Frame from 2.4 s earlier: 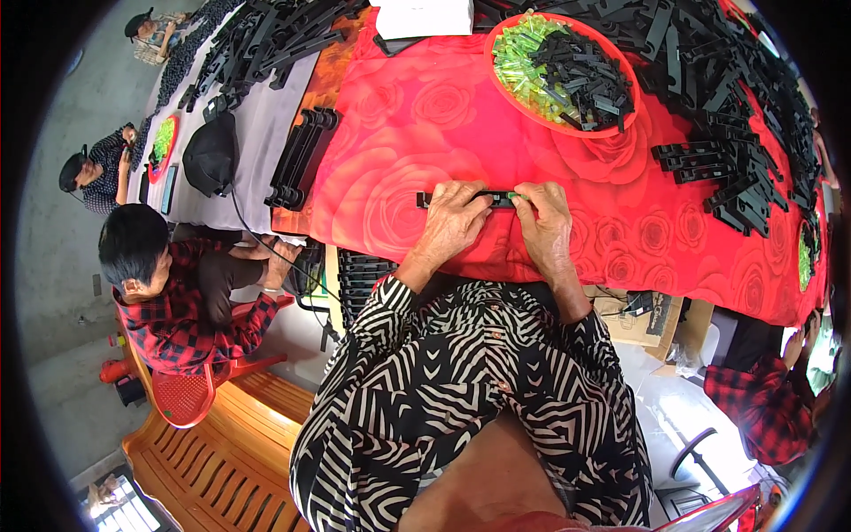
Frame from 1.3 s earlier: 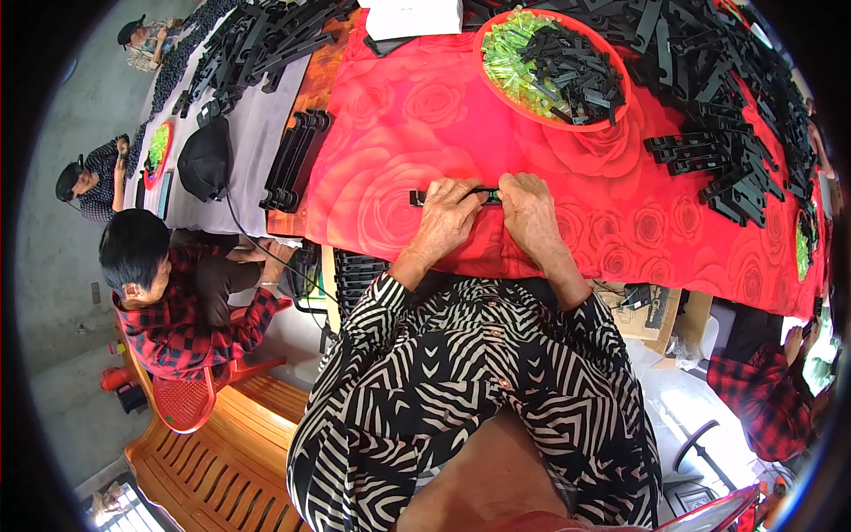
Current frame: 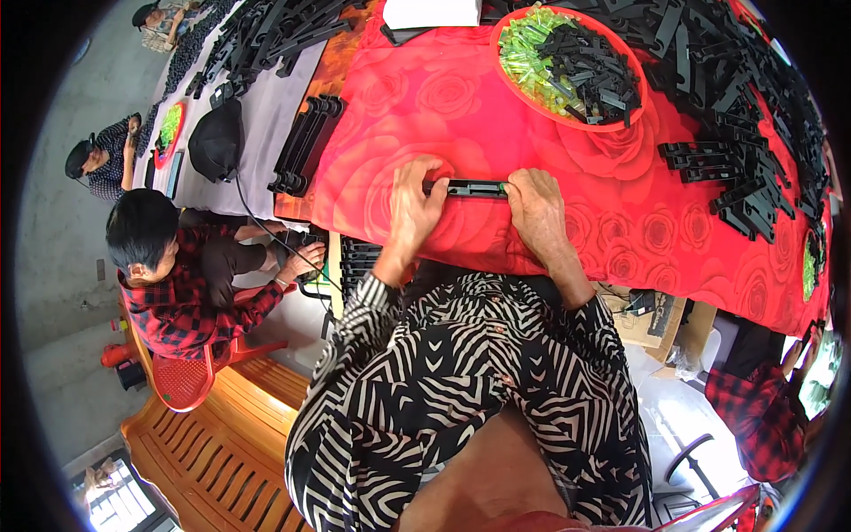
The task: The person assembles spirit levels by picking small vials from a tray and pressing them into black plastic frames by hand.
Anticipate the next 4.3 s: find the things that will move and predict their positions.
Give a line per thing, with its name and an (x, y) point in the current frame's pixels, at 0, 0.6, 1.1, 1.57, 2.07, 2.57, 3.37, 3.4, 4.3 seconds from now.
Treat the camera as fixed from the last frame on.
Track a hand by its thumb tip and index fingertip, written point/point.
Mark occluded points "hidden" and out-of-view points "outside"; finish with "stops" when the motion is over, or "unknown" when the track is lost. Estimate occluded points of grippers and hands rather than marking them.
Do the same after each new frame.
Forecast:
black plastic level frame: (479, 189) (485, 188) (491, 188) (492, 186) (492, 190) (496, 189) (494, 187) (496, 187) (507, 189)
left hand: (442, 180)/(438, 167) (462, 184)/(460, 176) (463, 186)/(462, 176) (465, 183)/(465, 174) (469, 187)/(467, 181) (473, 189)/(466, 183) (489, 204)/(493, 190) (488, 204)/(494, 190) (495, 204)/(502, 191)
right hand: (508, 188)/(514, 184) (510, 177)/(507, 167) (522, 181)/(532, 202) (506, 190)/(512, 189) (499, 189)/(509, 195) (504, 187)/(515, 193) (548, 170)/(540, 183) (563, 168)/(549, 182) (541, 183)/(541, 177)

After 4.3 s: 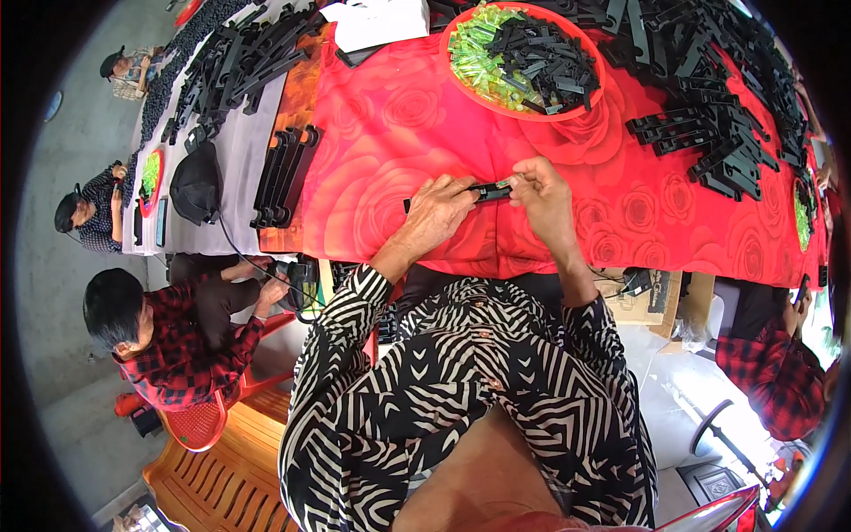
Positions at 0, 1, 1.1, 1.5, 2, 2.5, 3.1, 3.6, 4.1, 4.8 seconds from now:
black plastic level frame: (479, 193) (478, 193) (471, 196) (474, 195) (467, 193) (476, 194) (477, 191) (470, 192) (456, 194) (467, 196)
small green vial: (503, 186) (488, 189) (491, 187) hidden hidden hidden hidden hidden hidden (514, 172)
left hand: (470, 208)/(474, 195) (478, 205)/(472, 195) (486, 198)/(479, 193) (494, 190)/(484, 187) (499, 190)/(498, 179) (517, 190)/(516, 182) (518, 195)/(518, 176) (510, 197)/(508, 172) (493, 187)/(490, 179) (443, 177)/(437, 159)
right hand: (511, 181)/(510, 175) (499, 188)/(500, 181) (502, 189)/(500, 179) (507, 197)/(501, 176) (513, 186)/(505, 175) (510, 129)/(504, 149) (503, 135)/(504, 156) (497, 138)/(500, 162) (501, 138)/(487, 140) (522, 155)/(521, 157)

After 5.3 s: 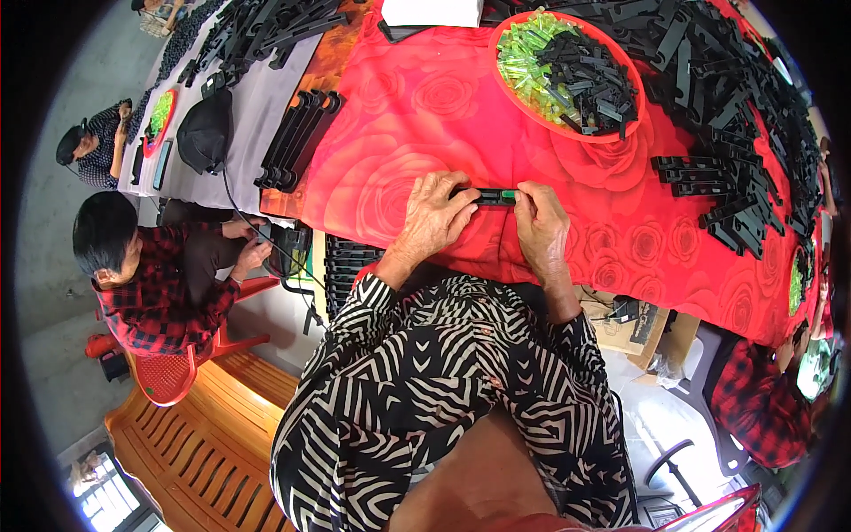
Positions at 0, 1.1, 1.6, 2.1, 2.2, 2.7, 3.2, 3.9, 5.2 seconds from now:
black plastic level frame: (487, 197) (480, 192) (319, 141) (310, 136) stops
small green vial: (509, 194) (563, 188) (554, 194) (545, 197) (541, 198) (533, 200) (535, 211) (528, 209) (545, 222)
left hand: (471, 210)/(475, 192) (470, 209)/(491, 189) (332, 158)/(322, 148) (324, 144)/(298, 144) (321, 140)/(297, 143) (345, 123)/(316, 115) (499, 79)/(497, 73) (473, 70)/(475, 64) (516, 149)/(512, 141)
right hand: (520, 195)/(523, 187) (583, 186)/(580, 182) (571, 190)/(568, 188) (562, 191)/(558, 189) (561, 191)/(557, 189) (552, 192)/(549, 197) (550, 192)/(547, 198) (540, 189)/(535, 194) (559, 191)/(551, 191)

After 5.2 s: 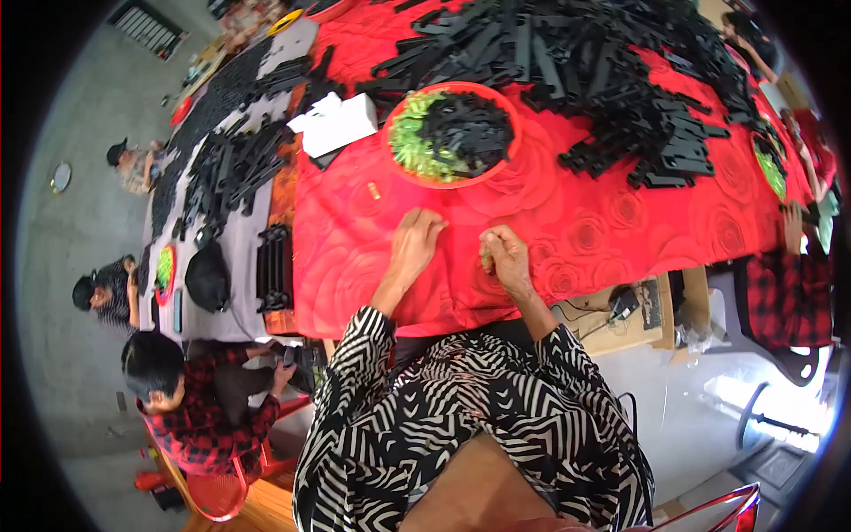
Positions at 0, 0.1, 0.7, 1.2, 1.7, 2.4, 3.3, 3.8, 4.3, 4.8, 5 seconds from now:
black plastic level frame: hidden hidden (610, 150) (603, 157) (588, 180) (414, 251) (408, 263) (408, 263) (414, 266) (414, 268) (418, 276)
small green vial: hidden hidden hidden hidden hidden (350, 258) (356, 267) (440, 294) (446, 258) (444, 261) (436, 266)
left hand: (438, 218)/(432, 213) (433, 234)/(428, 230) (435, 238)/(429, 233) (436, 237)/(430, 233) (429, 234)/(424, 232) (342, 263)/(348, 259) (350, 273)/(350, 268) (432, 302)/(423, 292) (409, 283)/(408, 269) (413, 281)/(409, 273) (416, 290)/(412, 282)
right hand: (488, 234)/(482, 237) (497, 224)/(488, 229) (562, 172)/(573, 161) (553, 175)/(572, 173) (585, 209)/(580, 214) (474, 260)/(470, 245) (481, 257)/(476, 235) (447, 297)/(444, 285) (463, 264)/(462, 257) (463, 267)/(460, 260) (454, 267)/(451, 261)

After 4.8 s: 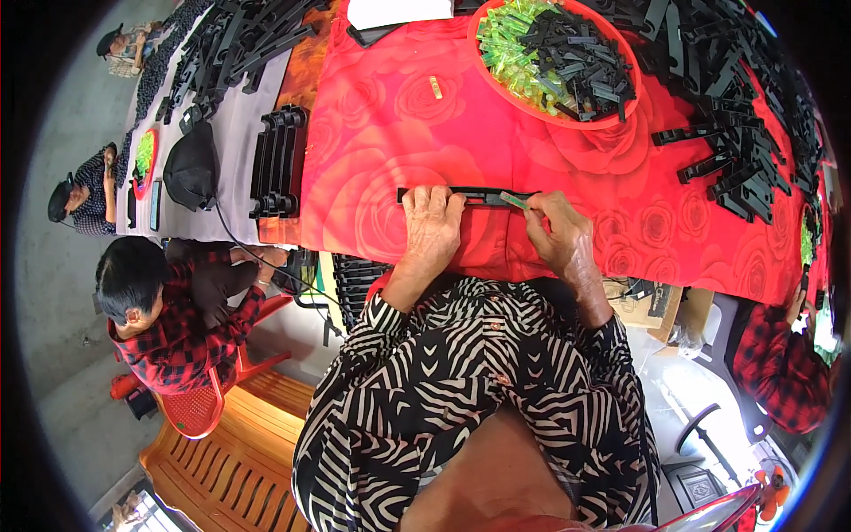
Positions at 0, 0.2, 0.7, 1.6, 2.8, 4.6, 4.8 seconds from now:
small green vial: (512, 199) (501, 203) (481, 208) hidden hidden hidden hidden
left hand: (460, 207)/(459, 196) (463, 219)/(462, 210) (460, 227)/(453, 204) (468, 221)/(468, 208) (466, 219)/(461, 197) (498, 227)/(495, 208) (491, 227)/(486, 222)
right hand: (532, 213)/(533, 206) (522, 211)/(523, 203) (499, 215)/(502, 209) (530, 223)/(522, 202) (569, 197)/(568, 185) (536, 204)/(531, 215) (522, 212)/(524, 218)

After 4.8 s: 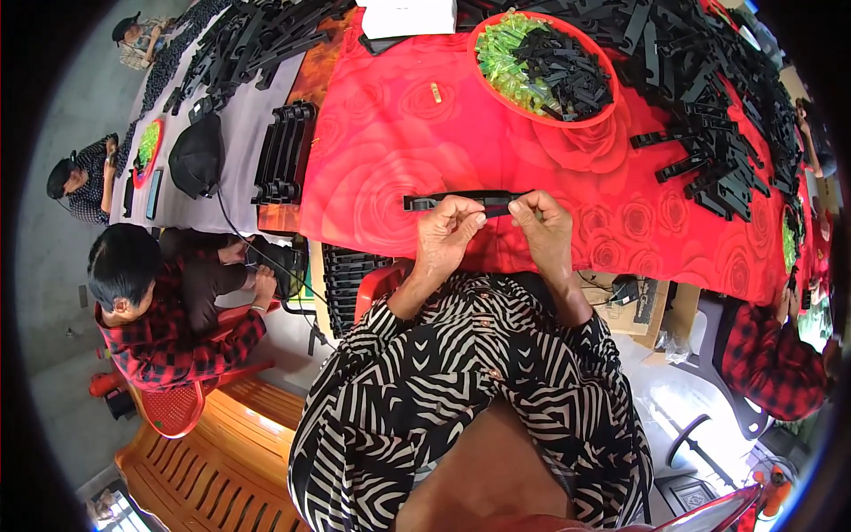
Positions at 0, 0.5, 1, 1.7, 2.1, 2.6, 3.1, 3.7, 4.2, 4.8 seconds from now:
small black plastic cover: (496, 210) (482, 224) (476, 203) (471, 207) (469, 208) hidden hidden hidden hidden hidden
left hand: (482, 216)/(478, 212) (467, 226)/(463, 219) (434, 216)/(432, 201) (452, 225)/(447, 208) (454, 227)/(453, 208) (462, 222)/(461, 210) (470, 221)/(462, 208) (465, 228)/(469, 209) (467, 228)/(468, 208) (459, 219)/(466, 202)
right hand: (511, 202)/(514, 209) (497, 224)/(501, 225) (492, 198)/(500, 202) (488, 201)/(496, 204) (487, 202)/(493, 201) (542, 192)/(534, 178) (531, 210)/(534, 202) (507, 209)/(507, 198) stops

